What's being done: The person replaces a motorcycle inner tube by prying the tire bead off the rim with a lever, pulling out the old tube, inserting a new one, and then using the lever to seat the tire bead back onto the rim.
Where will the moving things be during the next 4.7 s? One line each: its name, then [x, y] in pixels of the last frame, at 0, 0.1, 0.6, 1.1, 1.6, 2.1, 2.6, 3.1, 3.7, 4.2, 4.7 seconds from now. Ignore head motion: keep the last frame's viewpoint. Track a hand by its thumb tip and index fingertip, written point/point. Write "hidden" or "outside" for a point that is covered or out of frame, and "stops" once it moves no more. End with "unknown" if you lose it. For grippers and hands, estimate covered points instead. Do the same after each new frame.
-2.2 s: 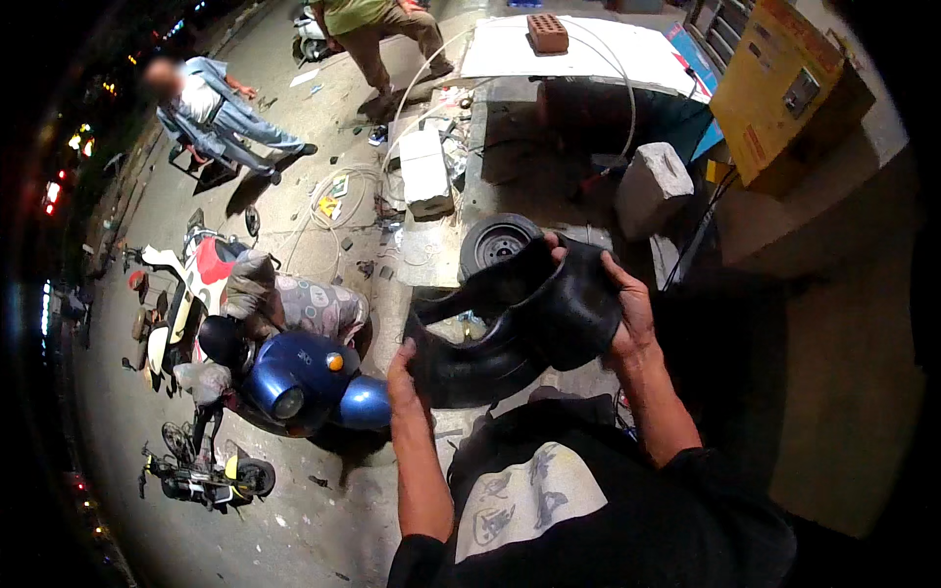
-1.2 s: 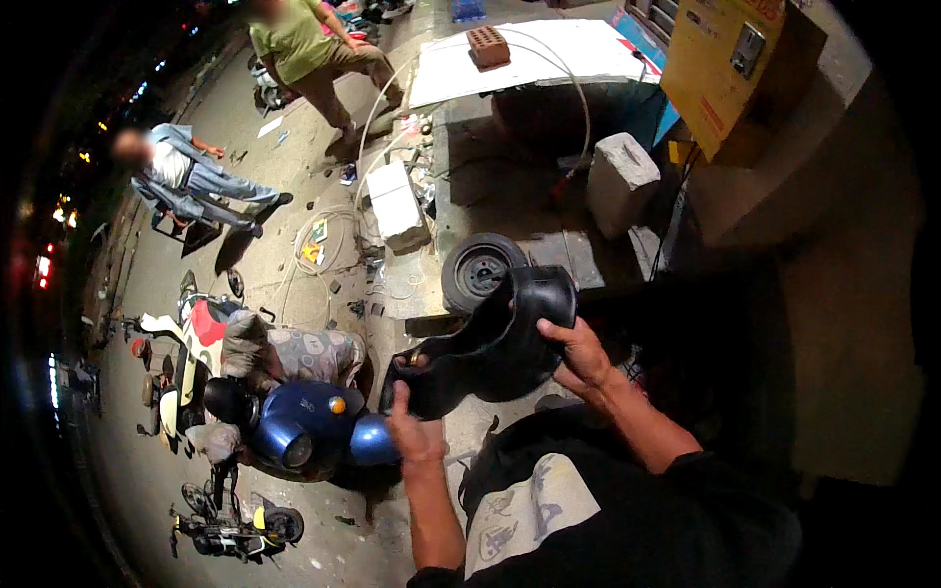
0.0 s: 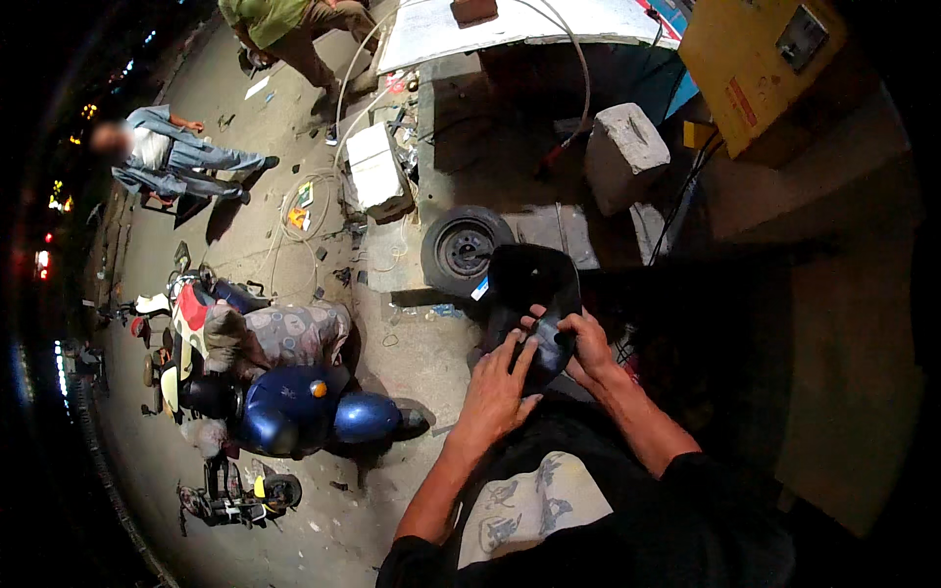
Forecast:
black rubber inner tube: [529, 309] [534, 294] [561, 250] [552, 233] [540, 219] stops
small wheel with black tire: [466, 250] [466, 250] [466, 250] [466, 250] [471, 256] [461, 258] [456, 251] [460, 260] [457, 266] [460, 273] [467, 270]
steel tire lever: [478, 254] [478, 254] [478, 254] [478, 254] [477, 252] [464, 244] [453, 237] [459, 245] [451, 239] [431, 232] [438, 241]
left hand: [533, 396]/[532, 341] [532, 388]/[528, 332] [446, 352]/[440, 328] [411, 324]/[403, 304] [450, 273]/[420, 258] [435, 273]/[413, 263] [459, 282]/[437, 258] [478, 321]/[476, 308] [465, 319]/[456, 296] [473, 321]/[461, 304] [479, 317]/[468, 298]
right hand: [560, 322]/[548, 299] [565, 301]/[554, 288] [581, 234]/[578, 240] [579, 242]/[591, 235] [509, 264]/[533, 241] [491, 252]/[510, 232] [492, 253]/[483, 243] [510, 262]/[508, 256] [500, 256]/[496, 258] [470, 238]/[460, 241] [471, 243]/[478, 240]

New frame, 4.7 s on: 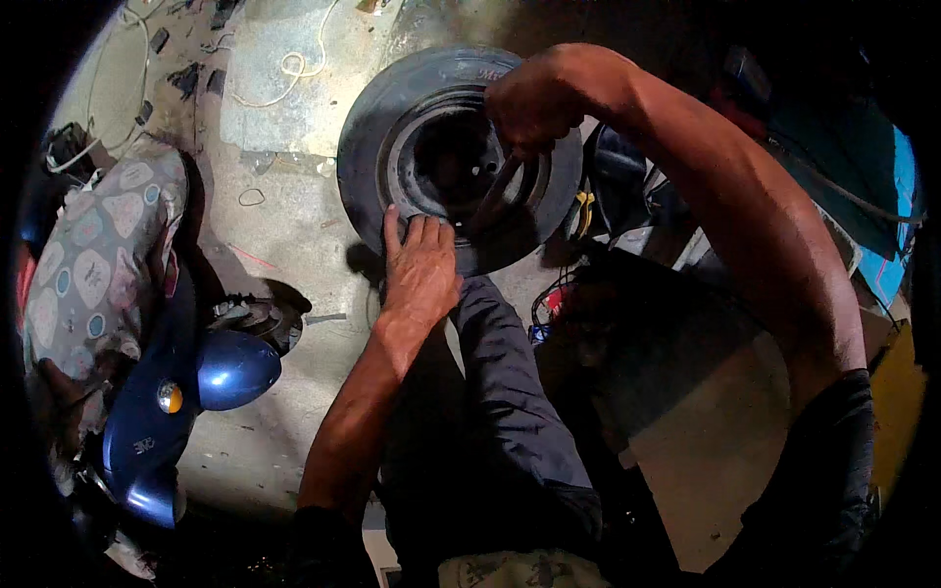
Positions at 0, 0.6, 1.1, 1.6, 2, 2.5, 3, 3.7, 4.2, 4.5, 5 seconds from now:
small wheel with black tire: [459, 162] [461, 171] [458, 173] [446, 167] [446, 171] [457, 178] [444, 175] [456, 195] [448, 146] [457, 139] [441, 133]
steel tire lever: [497, 188] [516, 249] [486, 294] [481, 277] [467, 279] [456, 282] [421, 299] [422, 298] [436, 266] [423, 262] [416, 260]
left hand: [457, 277]/[445, 230] [446, 125]/[443, 58] [443, 124]/[432, 61] [435, 112]/[421, 50] [437, 123]/[418, 54] [485, 134]/[486, 68] [461, 129]/[481, 61] [474, 159]/[510, 103] [459, 102]/[494, 36] [477, 93]/[510, 28] [462, 81]/[493, 15]
right hand: [519, 148]/[537, 148] [548, 301]/[534, 273] [488, 355]/[492, 314] [480, 305]/[477, 277] [458, 303]/[458, 289] [445, 319]/[454, 313] [418, 323]/[428, 312] [408, 325]/[417, 322] [419, 295]/[433, 293] [410, 293]/[423, 288] [408, 293]/[422, 285]

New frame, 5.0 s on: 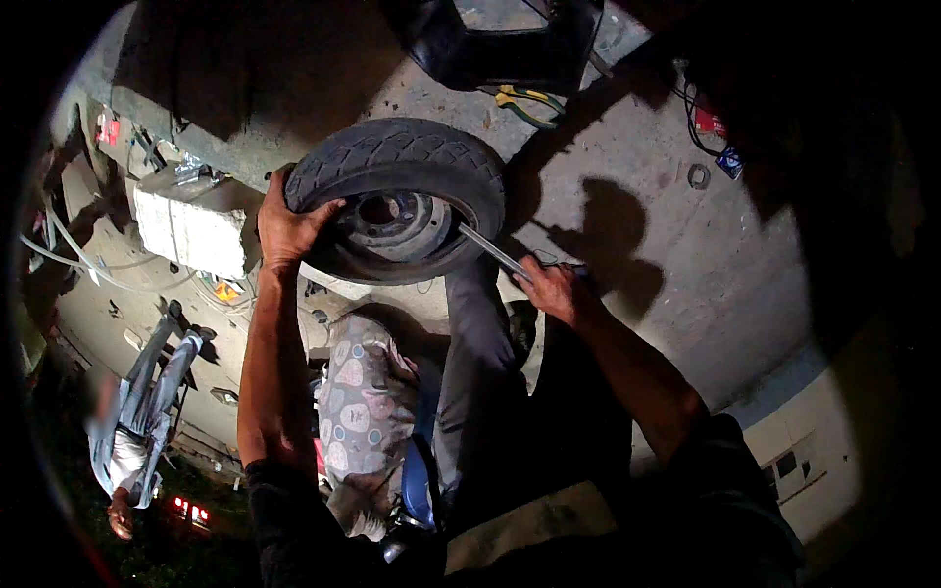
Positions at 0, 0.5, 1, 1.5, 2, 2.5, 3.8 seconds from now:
black rubber inner tube: [497, 41] [497, 41] [497, 41] [497, 41] [497, 41] [497, 41] [356, 240]
small wheel with black tire: [394, 203] [388, 200] [378, 201] [365, 202] [376, 201] [402, 200] [396, 188]
steel tire lever: [500, 256] [491, 252] [486, 242] [473, 233] [486, 249] [494, 250] [503, 241]
left hand: [339, 204]/[294, 168] [334, 190]/[282, 150] [322, 183]/[279, 146] [313, 195]/[268, 155] [331, 195]/[273, 149] [348, 199]/[283, 158] [386, 275]/[373, 256]
right hand: [516, 282]/[521, 266] [513, 275]/[517, 262] [511, 259]/[511, 240] [494, 236]/[497, 220] [501, 254]/[502, 245] [513, 269]/[522, 269] [514, 269]/[533, 270]

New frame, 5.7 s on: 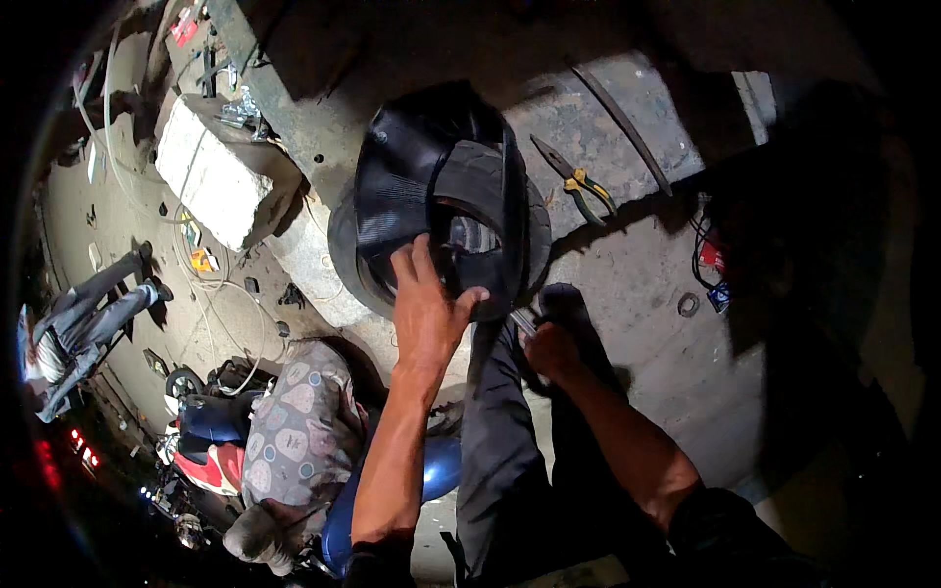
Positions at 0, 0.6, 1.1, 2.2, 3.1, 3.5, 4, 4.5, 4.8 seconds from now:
black rubber inner tube: [438, 198] [440, 198] [447, 194] [461, 195] [481, 192] [493, 190] [499, 197] stops
small black valve cap: hidden hidden hidden hidden hidden hidden hidden [233, 210] [243, 190]
left hand: [471, 281]/[430, 238] [452, 272]/[469, 243] [447, 263]/[465, 235] [457, 263]/[469, 238] [469, 261]/[477, 246] [470, 269]/[477, 244] [418, 251]/[416, 240] [240, 209]/[231, 209] [282, 233]/[271, 236]
right hand: [523, 335]/[535, 348] [522, 342]/[537, 351] [521, 344]/[536, 350] [532, 336]/[528, 313] [531, 340]/[528, 306] [527, 331]/[521, 301] [534, 337]/[526, 309] [532, 334]/[521, 310] [540, 341]/[530, 322]

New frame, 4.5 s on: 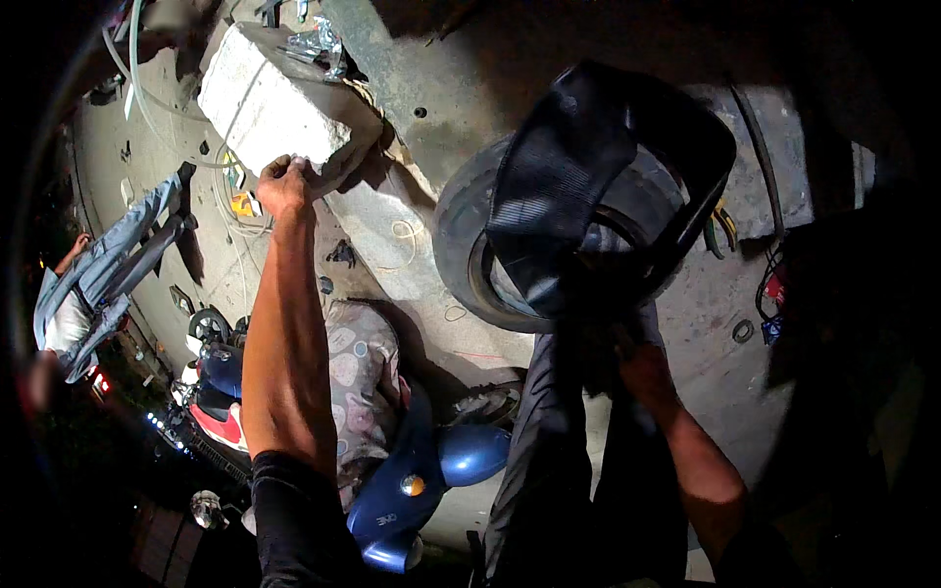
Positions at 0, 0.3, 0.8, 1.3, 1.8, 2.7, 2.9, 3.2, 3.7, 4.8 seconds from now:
black rubber inner tube: [606, 191] [606, 191] [617, 179] [645, 190] [563, 247] [545, 289] [550, 284] [557, 271] [572, 265] [570, 207]
small black valve cap: [291, 160] [309, 135] stops
left hand: [298, 158]/[287, 156] [354, 195]/[336, 195] [552, 250]/[462, 206] [599, 322]/[565, 295] [554, 357]/[538, 338] [568, 356]/[565, 340] [581, 343]/[571, 328] [575, 326]/[570, 313] [579, 320]/[583, 298] [564, 271]/[568, 277]
right hand: [613, 346]/[608, 319] [618, 354]/[612, 333] [616, 352]/[618, 339] [621, 348]/[628, 349] [614, 350]/[614, 334] [601, 364]/[595, 331] [603, 357]/[594, 324] [605, 355]/[600, 317] [616, 352]/[620, 315] [611, 359]/[600, 359]

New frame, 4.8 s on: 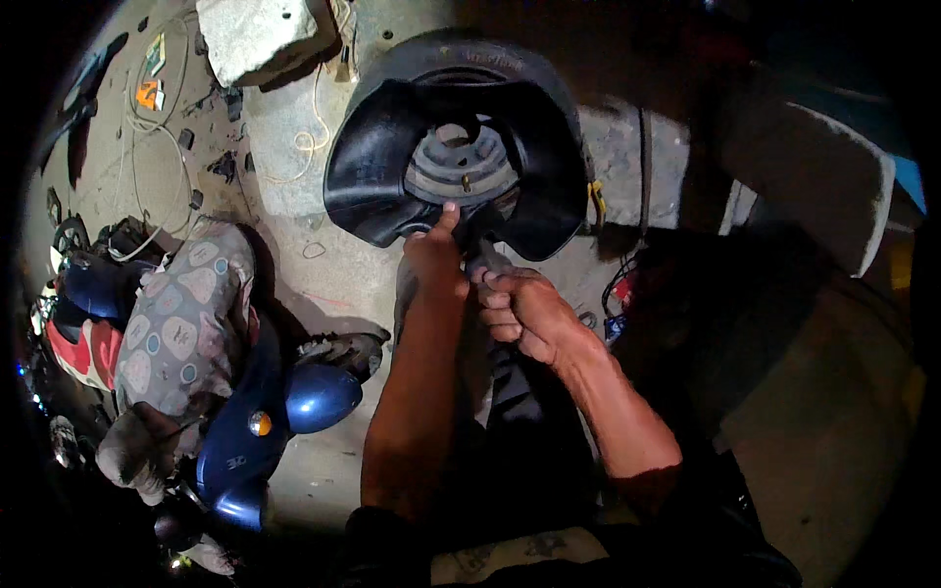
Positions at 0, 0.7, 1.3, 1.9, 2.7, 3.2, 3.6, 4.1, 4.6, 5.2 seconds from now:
black rubber inner tube: [453, 169] [463, 160] [447, 159] [458, 158] [442, 164] [449, 158] [460, 161] [464, 145] [445, 151] [444, 149]
small wheel with black tire: [459, 144] [459, 144] [459, 144] [463, 124] [451, 131] [459, 136] [462, 131] [468, 115] [460, 123] [457, 126]
steel tire lever: [487, 259] [565, 303] [612, 107] stops
left hand: [448, 208]/[447, 217] [459, 196]/[452, 212] [418, 226]/[402, 252] [372, 189]/[351, 175] [538, 417]/[531, 396] [537, 428]/[529, 386] [384, 150]/[339, 103] [378, 133]/[364, 89] [477, 234]/[476, 177] [489, 199]/[468, 172]
right hand: [487, 283]/[477, 281] [583, 367]/[576, 362] [584, 144]/[612, 136] [540, 139]/[577, 106] [530, 133]/[570, 98] [527, 134]/[567, 93] [554, 178]/[580, 150] [566, 152]/[568, 157] [569, 163]/[556, 172] [519, 178]/[578, 144]

